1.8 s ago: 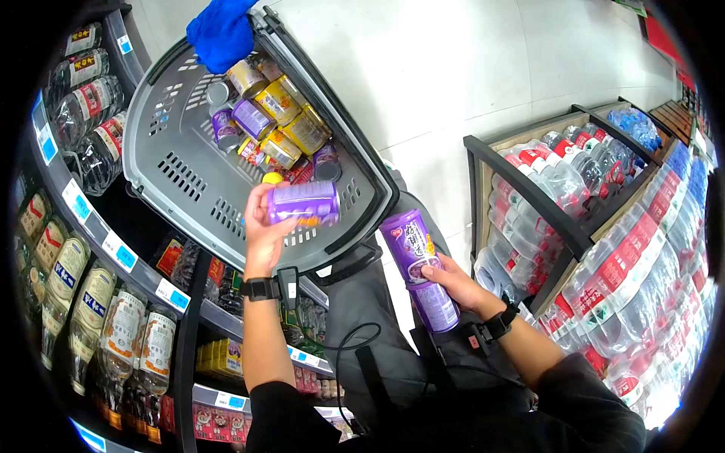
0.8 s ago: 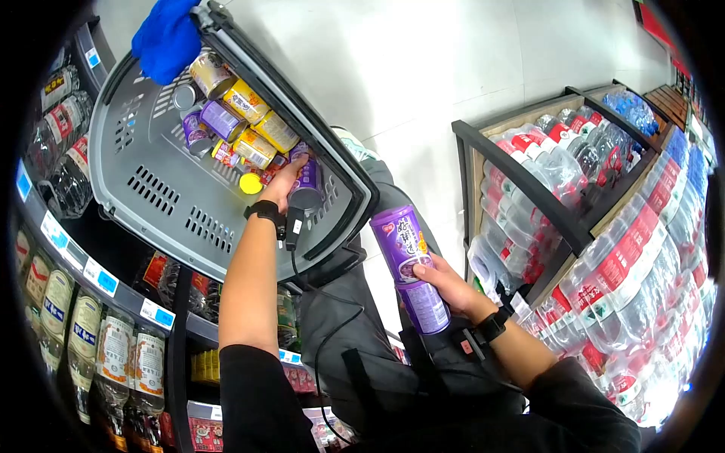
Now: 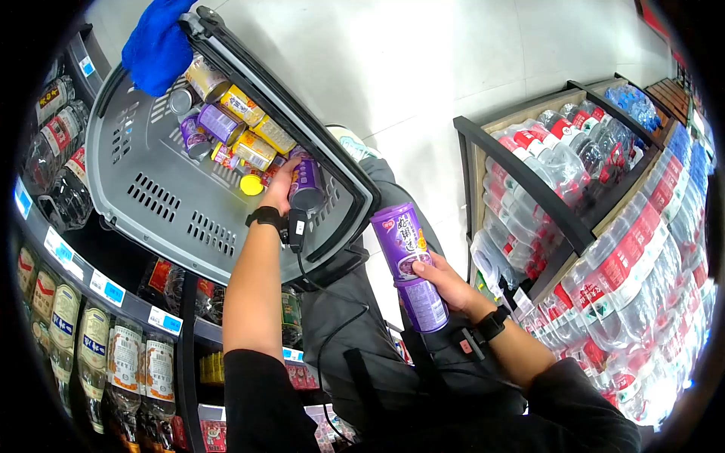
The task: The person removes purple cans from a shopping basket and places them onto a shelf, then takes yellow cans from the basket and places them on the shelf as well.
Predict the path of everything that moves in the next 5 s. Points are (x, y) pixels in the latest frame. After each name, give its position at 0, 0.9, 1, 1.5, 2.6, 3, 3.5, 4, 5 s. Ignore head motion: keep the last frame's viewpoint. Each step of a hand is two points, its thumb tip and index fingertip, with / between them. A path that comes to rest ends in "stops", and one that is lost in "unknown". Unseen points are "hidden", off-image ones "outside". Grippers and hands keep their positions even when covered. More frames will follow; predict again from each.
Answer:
stack of two purple cans: (409, 267) (422, 356) (419, 438) outside outside outside outside outside outside
stack of two purple cans: (305, 181) (274, 319) (273, 417) outside (455, 415) (457, 416) (443, 432) (423, 450) outside
left hand: (298, 153)/(310, 161) (247, 303)/(282, 300) (248, 422)/(268, 396) outside (454, 417)/(451, 413) (457, 419)/(453, 414) (444, 434)/(440, 430) (423, 452)/(417, 447) outside
right hand: (413, 261)/(401, 256) (428, 366)/(402, 344) outside/(397, 433) outside outside outside outside outside outside

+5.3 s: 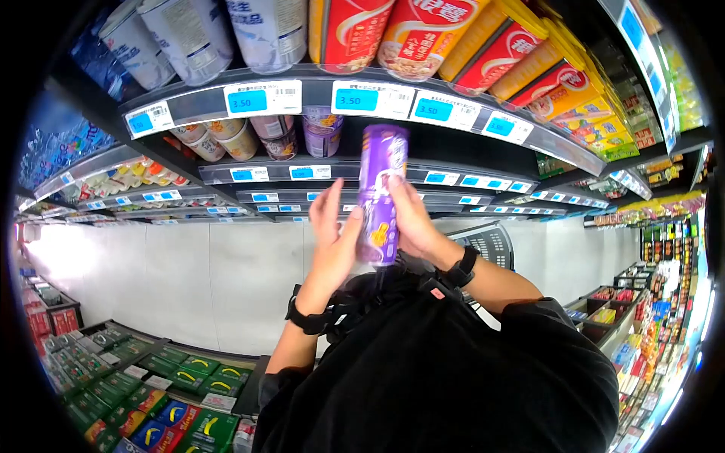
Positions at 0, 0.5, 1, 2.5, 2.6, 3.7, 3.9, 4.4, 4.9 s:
stack of two purple cans: (323, 131) (323, 131) (323, 131) (326, 136) (332, 136) (372, 136) stops
stack of two purple cans: (382, 195) (379, 137) (370, 130) (375, 138) (377, 138) (412, 140) stops
stack of two maroon cans: (276, 136) (276, 136) (276, 136) (276, 136) (276, 136) (276, 136) (276, 136) (323, 128) (331, 124)
left hand: (357, 208)/(338, 180) (201, 302)/(191, 282) (205, 334)/(196, 316) (348, 126)/(305, 117) (351, 128)/(310, 117) (297, 140)/(259, 137) (296, 129)/(256, 124) (340, 132)/(300, 117) (327, 143)/(294, 120)
right hand: (388, 175)/(377, 176) (390, 106)/(393, 100) (366, 122)/(377, 102) (375, 134)/(379, 120) (378, 134)/(381, 119) (439, 154)/(449, 133) (450, 165)/(456, 149) (451, 186)/(454, 176) (381, 209)/(376, 199)

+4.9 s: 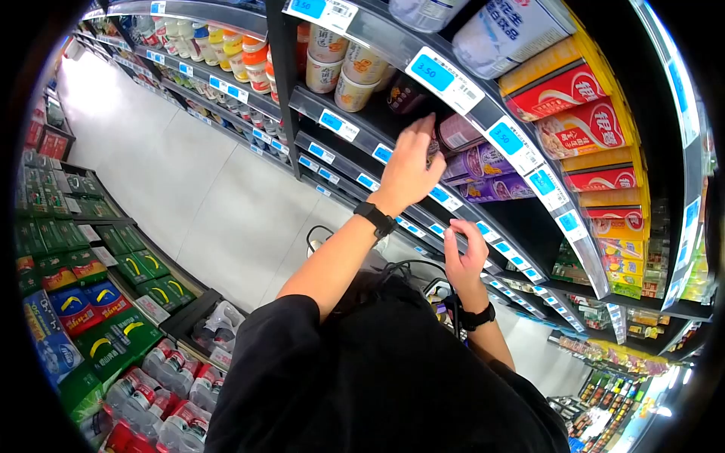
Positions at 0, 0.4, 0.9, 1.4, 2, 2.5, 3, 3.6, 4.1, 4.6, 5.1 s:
maroon can with black lid: (406, 94) (403, 106) (400, 124) (395, 145) (459, 242) (488, 265) (435, 211) (414, 113) hidden hidden hidden
left hand: (439, 148)/(428, 111) (425, 103)/(410, 72) (417, 108)/(414, 78) (398, 158)/(389, 121) (454, 193)/(450, 170) (425, 113)/(424, 104) (457, 237)/(437, 183) (431, 115)/(416, 85) (425, 109)/(427, 99) (418, 93)/(424, 94) (435, 101)/(441, 103)
right hand: (450, 229)/(453, 219) (450, 243)/(451, 236) (459, 245)/(460, 240) (448, 244)/(452, 225) (437, 256)/(468, 211) (471, 273)/(493, 239) (419, 232)/(448, 183) (494, 263)/(507, 246) (505, 280)/(514, 270) (496, 275)/(503, 264) (486, 272)/(491, 262)

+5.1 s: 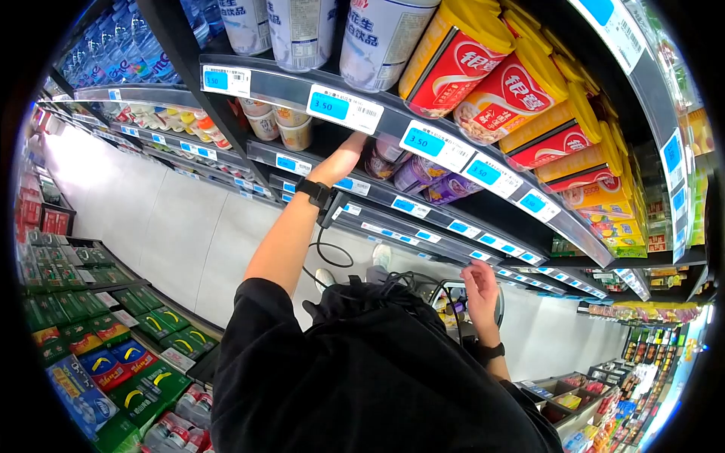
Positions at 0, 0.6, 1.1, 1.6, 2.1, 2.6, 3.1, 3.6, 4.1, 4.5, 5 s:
left hand: (367, 119)/(379, 118) (219, 272)/(233, 254) (180, 269)/(184, 254) (160, 180)/(169, 173) (157, 156)/(167, 149) (166, 153)/(176, 148) (166, 167)/(176, 162) (163, 177)/(174, 171) (187, 179)/(199, 175) (217, 183)/(229, 180) (249, 204)/(257, 198)
right hand: (466, 272)/(470, 259) (336, 127)/(338, 119) (325, 117)/(334, 113) (346, 109)/(353, 106) (358, 114)/(364, 110) (361, 115)/(367, 110) (371, 121)/(375, 121) (363, 127)/(361, 122) (331, 157)/(359, 140) (448, 208)/(471, 204) (483, 189)/(479, 176)

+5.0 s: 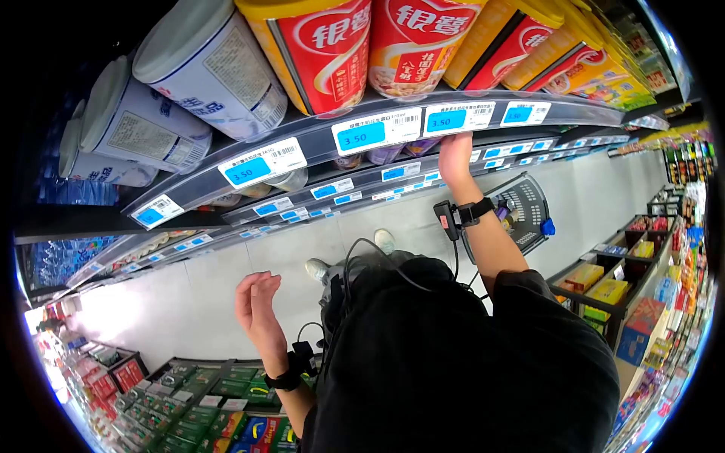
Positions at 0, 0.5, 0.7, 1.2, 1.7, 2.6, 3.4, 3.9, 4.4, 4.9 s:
stack of two purple cans: (385, 154) (385, 154) (385, 154) (385, 154) (385, 154) (385, 154) (337, 172) (328, 176) (335, 165) (342, 164)
stack of two purple cans: (421, 146) (421, 145) (417, 147) (411, 147) (402, 148) (403, 141) stops
left hand: (256, 283)/(259, 272) (274, 285)/(275, 272) (277, 286)/(278, 275) (277, 290)/(279, 278) (278, 297)/(280, 285) (315, 243)/(317, 233) (330, 191)/(313, 181) (326, 182)/(317, 168) (330, 178)/(312, 169) (340, 175)/(317, 182)
right hand: (457, 113)/(446, 103) (449, 110)/(438, 101) (443, 110)/(432, 102) (438, 108)/(427, 99) (431, 107)/(418, 99) (440, 141)/(439, 138) (315, 189)/(319, 151) (293, 157)/(306, 146) (309, 156)/(319, 145) (331, 161)/(331, 154)

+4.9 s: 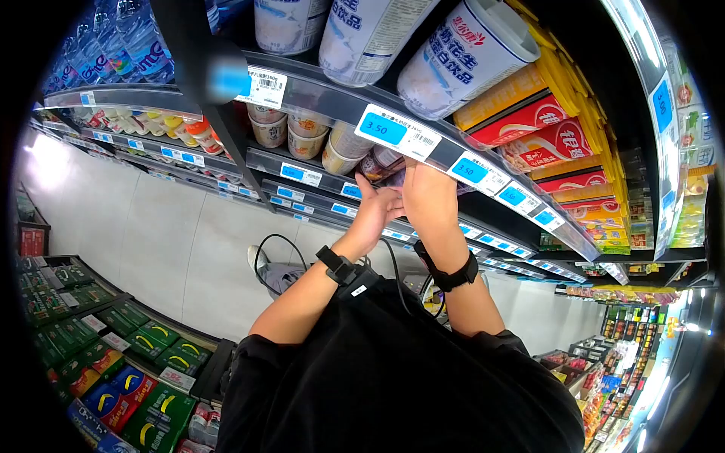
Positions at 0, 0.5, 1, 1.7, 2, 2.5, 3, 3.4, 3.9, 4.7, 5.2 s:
stack of two purple cans: (397, 179) (395, 181) (404, 182) (432, 185) stops
left hand: (394, 186)/(355, 180) (400, 191)/(360, 178) (389, 199)/(365, 178) (356, 200)/(368, 208) (413, 220)/(422, 222) (435, 246)/(437, 240) (420, 254)/(422, 253) (421, 241)/(424, 238) (446, 271)/(445, 265) (455, 313)/(452, 312) (438, 302)/(434, 303)
right hand: (409, 171)/(410, 165) (405, 168)/(409, 158) (396, 172)/(410, 161) (409, 290)/(417, 280) (435, 341)/(438, 335) (479, 306)/(488, 295) (432, 197)/(450, 173) (435, 204)/(449, 180) (480, 253)/(489, 231) (461, 340)/(458, 340) (440, 344)/(436, 344)

